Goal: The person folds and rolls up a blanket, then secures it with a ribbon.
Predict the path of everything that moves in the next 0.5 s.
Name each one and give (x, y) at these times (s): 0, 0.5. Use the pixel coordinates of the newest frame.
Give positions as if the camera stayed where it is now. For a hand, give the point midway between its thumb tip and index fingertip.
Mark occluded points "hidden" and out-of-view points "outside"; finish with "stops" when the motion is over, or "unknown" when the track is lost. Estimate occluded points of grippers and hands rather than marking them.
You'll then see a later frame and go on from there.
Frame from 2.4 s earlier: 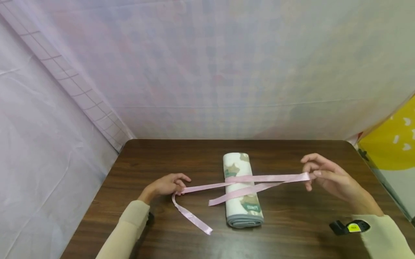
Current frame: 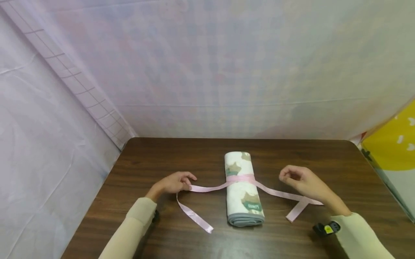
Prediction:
right hand: (285, 178) (250, 176)

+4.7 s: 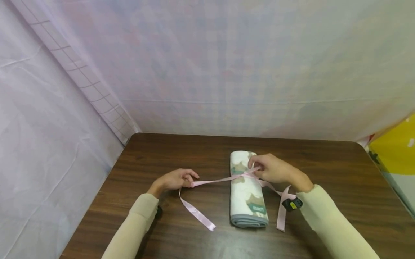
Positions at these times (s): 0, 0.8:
right hand: (256, 170) (262, 163)

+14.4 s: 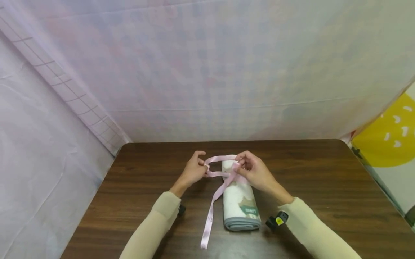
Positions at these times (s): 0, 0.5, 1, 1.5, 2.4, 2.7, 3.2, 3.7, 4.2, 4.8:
pink satin ribbon: (231, 176) (232, 177) (232, 176) (238, 179) (239, 180) (235, 179) (233, 179) stops
left hand: (213, 159) (218, 162) (235, 167) (243, 173) (241, 181) (238, 172) (239, 164) (235, 164) (234, 163) (231, 163)
right hand: (240, 164) (243, 162) (244, 161) (245, 162) (244, 163) (243, 164) (240, 166) (244, 178) (242, 183) (264, 179)

